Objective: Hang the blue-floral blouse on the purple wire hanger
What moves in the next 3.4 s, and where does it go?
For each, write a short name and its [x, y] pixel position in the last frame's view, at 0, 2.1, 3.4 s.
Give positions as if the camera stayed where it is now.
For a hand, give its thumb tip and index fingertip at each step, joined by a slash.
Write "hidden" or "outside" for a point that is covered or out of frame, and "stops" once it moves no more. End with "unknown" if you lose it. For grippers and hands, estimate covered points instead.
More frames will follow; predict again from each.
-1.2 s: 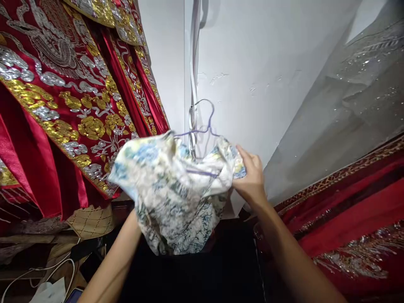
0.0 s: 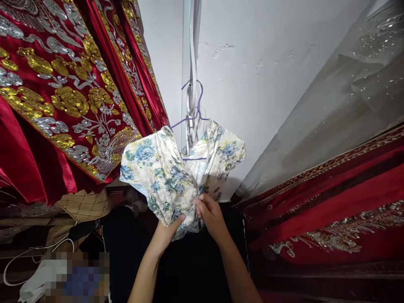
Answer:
blue-floral blouse: [183, 181] [196, 183] [184, 189]
left hand: [182, 213]/[177, 201] [148, 179]/[153, 174] [145, 178]/[146, 179]
right hand: [196, 200]/[200, 210] [209, 192]/[210, 205] [218, 162]/[212, 159]

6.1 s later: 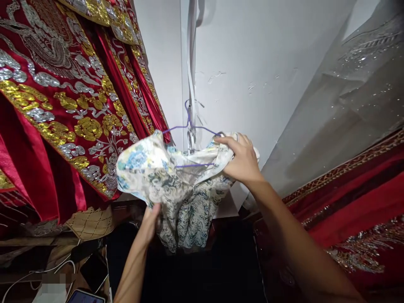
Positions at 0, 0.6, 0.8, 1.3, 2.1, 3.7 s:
blue-floral blouse: [183, 187] [182, 191] [176, 191] [190, 183] [194, 184] [186, 207]
left hand: [155, 199]/[159, 189] [173, 213]/[172, 207] [171, 214]/[170, 208] [189, 223]/[189, 224] [192, 153]/[192, 151] unknown
right hand: [216, 156]/[214, 142] [195, 202]/[195, 214] [188, 208]/[190, 218] [188, 212]/[191, 226] [194, 147]/[193, 157] [202, 168]/[193, 161]

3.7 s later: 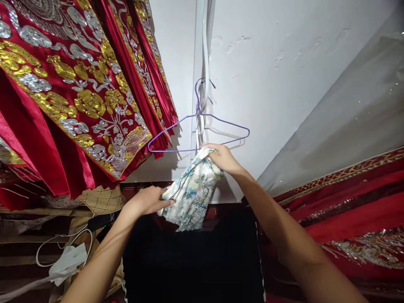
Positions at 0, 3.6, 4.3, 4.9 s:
blue-floral blouse: [193, 192] [187, 165] [191, 174] [202, 171]
purple wire hanger: [199, 132] [209, 123] [216, 131] [216, 131]
right hand: [212, 153]/[202, 146] [231, 145]/[235, 124] [203, 193]/[208, 208] [208, 178]/[206, 189]

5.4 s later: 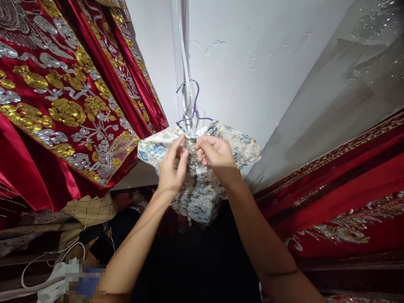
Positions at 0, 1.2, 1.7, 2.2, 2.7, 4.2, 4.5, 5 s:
blue-floral blouse: [197, 173] [202, 210] [187, 193] [185, 188] [193, 186] [195, 201] [138, 235] [164, 172]
purple wire hanger: [194, 128] [194, 128] [194, 128] [194, 128] [211, 136] [182, 153] [117, 183] [169, 122]
left hand: [188, 155]/[187, 140] [209, 200]/[215, 204] [171, 195]/[167, 205] [146, 179]/[149, 185] [165, 141]/[172, 132] [183, 115]/[176, 140] [145, 122]/[163, 151] [141, 161]/[148, 158]
right hand: [195, 138]/[196, 149] [209, 180]/[197, 195] [196, 155]/[191, 148] [221, 159]/[219, 162] [228, 165]/[230, 140] [214, 159]/[215, 166] [181, 182]/[180, 139] [206, 134]/[206, 107]

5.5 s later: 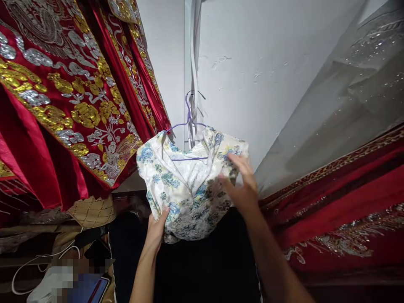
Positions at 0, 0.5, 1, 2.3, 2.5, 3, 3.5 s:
blue-floral blouse: [189, 183] [173, 182] [194, 170] [186, 171] [179, 177] [204, 191] [203, 226]
left hand: [168, 206]/[165, 201] [164, 208]/[150, 204] [193, 209]/[192, 204] [151, 136]/[152, 135] [127, 165]/[132, 165] [188, 197]/[190, 200] [192, 197]/[200, 203]
right hand: [218, 175]/[222, 161] [194, 200]/[197, 213] [192, 206]/[191, 217] [196, 171]/[196, 181] [195, 194]/[195, 205] [203, 201]/[203, 212] [201, 200]/[195, 211]

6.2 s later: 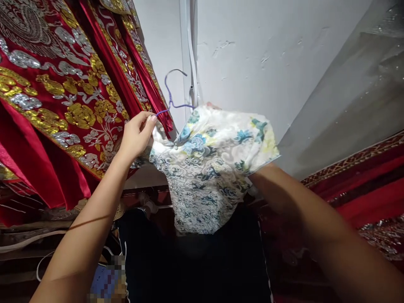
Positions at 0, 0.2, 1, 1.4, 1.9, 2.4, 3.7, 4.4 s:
blue-floral blouse: [205, 164] [194, 200] [185, 180] [190, 182] [182, 180] [190, 172] [201, 174] [212, 184]
purple wire hanger: [175, 122] [163, 161] [210, 133] [196, 140] stops
left hand: [157, 121]/[158, 120] [165, 134]/[165, 133] unknown

